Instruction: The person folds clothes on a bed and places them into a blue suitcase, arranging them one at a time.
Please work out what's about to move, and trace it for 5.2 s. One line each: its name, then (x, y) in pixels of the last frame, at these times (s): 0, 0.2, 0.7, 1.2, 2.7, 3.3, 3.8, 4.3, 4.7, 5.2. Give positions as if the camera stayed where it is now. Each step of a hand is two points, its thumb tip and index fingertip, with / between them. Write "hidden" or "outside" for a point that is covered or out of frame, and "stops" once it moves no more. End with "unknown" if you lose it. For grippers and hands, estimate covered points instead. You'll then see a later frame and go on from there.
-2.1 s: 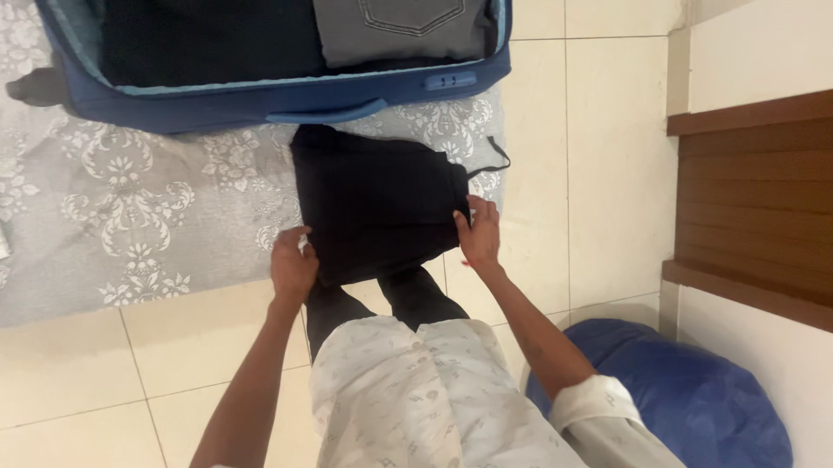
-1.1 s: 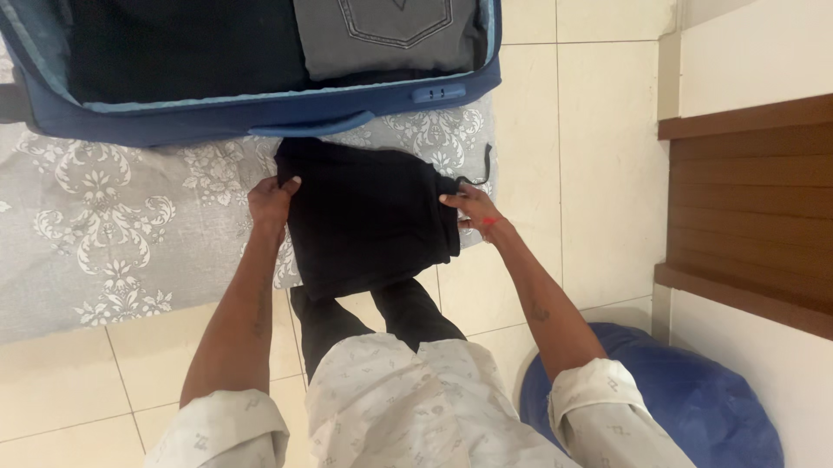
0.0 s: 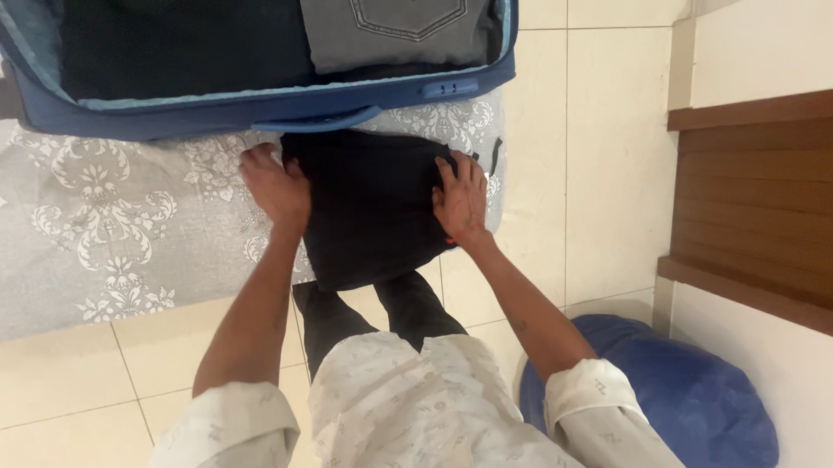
black drawstring pants: (372, 208) (380, 211) (378, 202) (386, 209) (389, 205) (390, 206) (376, 208) (366, 209) stops
left hand: (298, 165)/(279, 156) (350, 194)/(343, 165) (376, 266)/(373, 246) (350, 289)/(345, 267) (314, 188)/(312, 172) (294, 283)/(300, 270) (306, 271)/(307, 254) (301, 246)/(285, 231) (295, 245)/(286, 242) (304, 264)/(294, 265)
right hand: (437, 194)/(438, 161) (428, 204)/(423, 172) (417, 250)/(413, 240) (429, 252)/(428, 239) (459, 191)/(463, 167) (486, 234)/(484, 221) (459, 227)/(469, 207) (438, 198)/(455, 192) (444, 203)/(455, 206) (446, 229)/(453, 231)

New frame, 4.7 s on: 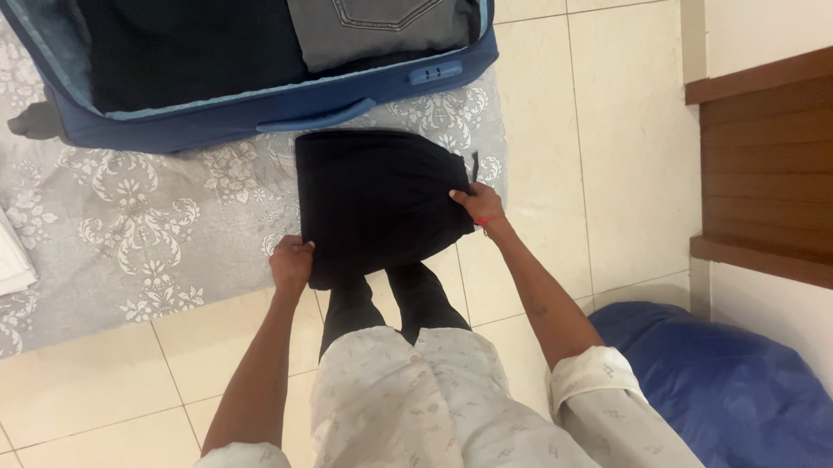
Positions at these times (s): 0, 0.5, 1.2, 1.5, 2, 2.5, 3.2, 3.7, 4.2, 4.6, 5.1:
left hand: (310, 243)/(301, 241) (319, 261)/(309, 263) (313, 260)/(303, 249) (358, 238)/(351, 212) (331, 201)/(320, 174) (280, 161)/(256, 138) (318, 239)/(307, 235) (314, 272)/(308, 275) (313, 273)/(309, 275) (316, 275)/(316, 273) (296, 283)/(300, 275)
right hand: (452, 194)/(464, 196) (455, 218)/(463, 221) (479, 212)/(492, 194) (393, 223)/(389, 204) (435, 172)/(438, 155) (452, 162)/(465, 144) (440, 205)/(445, 196) (454, 202)/(460, 192) (458, 219)/(488, 218) (385, 254)/(396, 254) (355, 273)/(358, 273)

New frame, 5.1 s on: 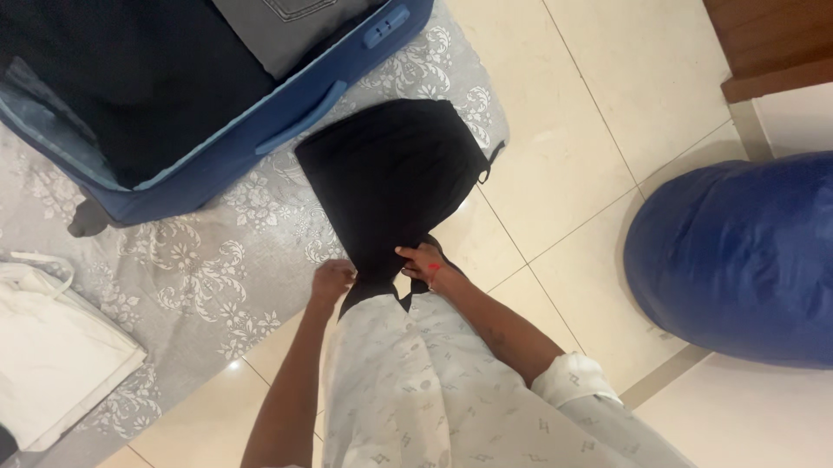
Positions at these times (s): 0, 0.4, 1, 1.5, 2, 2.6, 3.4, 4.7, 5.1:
black drawstring pants: (388, 177) (377, 181) (345, 188) (321, 180) (337, 174) (353, 160) (365, 174) (365, 151) (372, 149)
left hand: (348, 274)/(350, 266) (296, 199)/(284, 196) (256, 187)/(251, 187) (243, 206)/(234, 191) (278, 240)/(284, 229) (290, 238)/(293, 216) (284, 220)/(286, 201) (282, 197)/(290, 184) (283, 199)/(288, 181)
right hand: (396, 249)/(401, 248) (377, 255)/(382, 247) (347, 276)/(350, 268) (318, 267)/(330, 255) (309, 242)/(314, 240) (310, 205)/(296, 219) (398, 152)/(423, 134) (423, 121)/(440, 91) (317, 212)/(313, 193)

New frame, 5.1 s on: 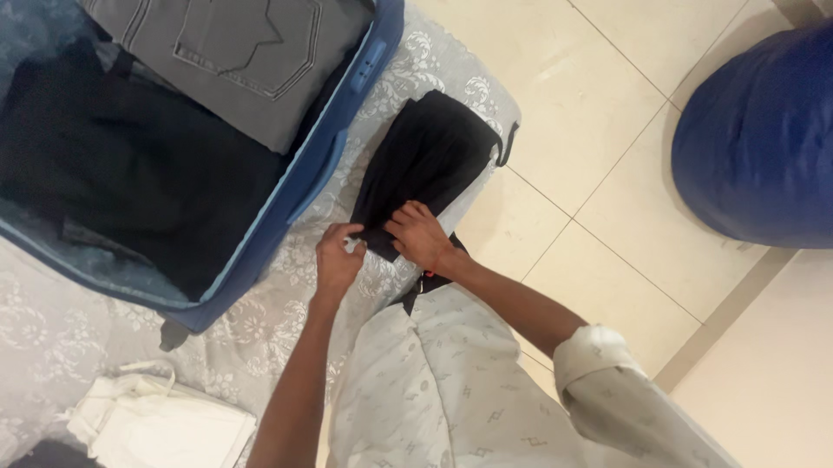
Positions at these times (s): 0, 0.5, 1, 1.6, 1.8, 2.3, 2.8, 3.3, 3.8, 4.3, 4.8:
black drawstring pants: (422, 166) (403, 182) (397, 181) (397, 189) (395, 189) (408, 198) (424, 191) (429, 192) (422, 195) (395, 195) (401, 235)
left hand: (361, 243)/(360, 226) (333, 221)/(318, 208) (329, 215)/(315, 219) (327, 219)/(317, 216) (337, 224)/(315, 216) (364, 243)/(360, 234) (399, 266)/(395, 244) (398, 291)/(406, 261) (404, 289)/(372, 245) (327, 242)/(289, 237) (322, 254)/(311, 245)
right hand: (394, 243)/(385, 228) (435, 275)/(423, 261) (453, 253)/(451, 253) (427, 267)/(425, 261) (426, 262)/(433, 259) (422, 256)/(428, 250) (405, 250)/(411, 239) (415, 247)/(418, 238) (420, 254)/(420, 243) (453, 198)/(476, 172) (426, 181)/(401, 152)

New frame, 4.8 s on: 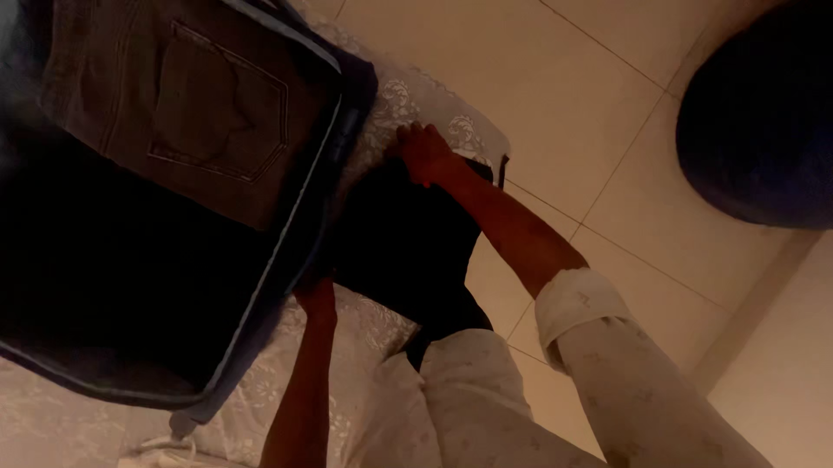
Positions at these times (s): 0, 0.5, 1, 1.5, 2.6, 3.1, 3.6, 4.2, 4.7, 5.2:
black drawstring pants: (404, 237) (414, 234) (421, 225) (402, 218) (400, 202) (401, 201) (410, 202) (409, 209) (413, 211) (418, 198)
left hand: (330, 266)/(317, 258) (344, 284)/(345, 277) (373, 296)/(379, 281) (340, 278)/(331, 276) (385, 288)/(394, 284) (389, 291)/(396, 288) (344, 244)/(310, 249) (337, 247)/(322, 244) (350, 249)/(343, 245) (362, 264)/(363, 246)
right hand: (419, 179)/(390, 153) (457, 179)/(434, 169) (463, 173)/(444, 165) (433, 127)/(432, 100) (459, 137)/(469, 119) (467, 156)/(492, 129) (470, 205)/(503, 193) (454, 262)/(462, 253) (440, 269)/(444, 259) (410, 242)/(426, 235)

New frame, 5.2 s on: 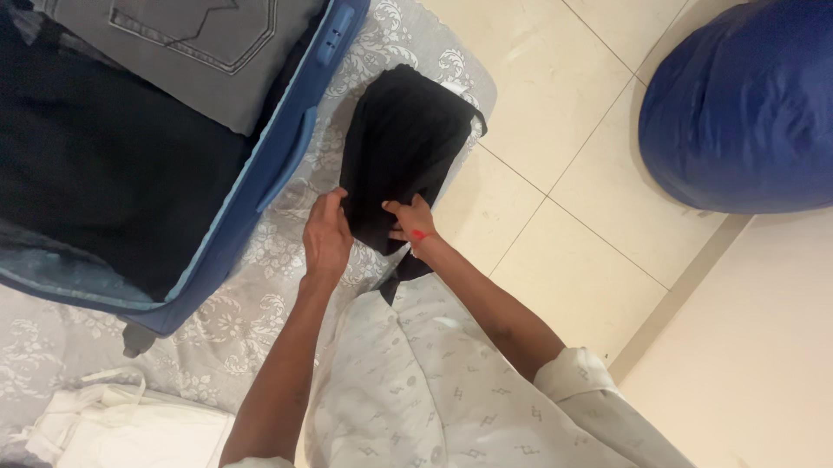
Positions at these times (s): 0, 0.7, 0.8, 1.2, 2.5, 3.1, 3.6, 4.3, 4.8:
black drawstring pants: (401, 156) (384, 162) (386, 162) (387, 163) (427, 128) (428, 140) (424, 140) (378, 5) outside
left hand: (338, 210)/(343, 191) (308, 192)/(313, 184) (307, 194)/(319, 187) (308, 197)/(318, 185) (390, 219)/(388, 201) (388, 225)/(388, 206) (389, 220)/(388, 200) (396, 180)/(378, 147) outside
right hand: (385, 202)/(399, 201) (411, 240)/(414, 237) (413, 241)/(413, 237) (418, 241)/(423, 239) (391, 193)/(404, 191) (456, 114)/(466, 76) (455, 111)/(454, 101) outside outside

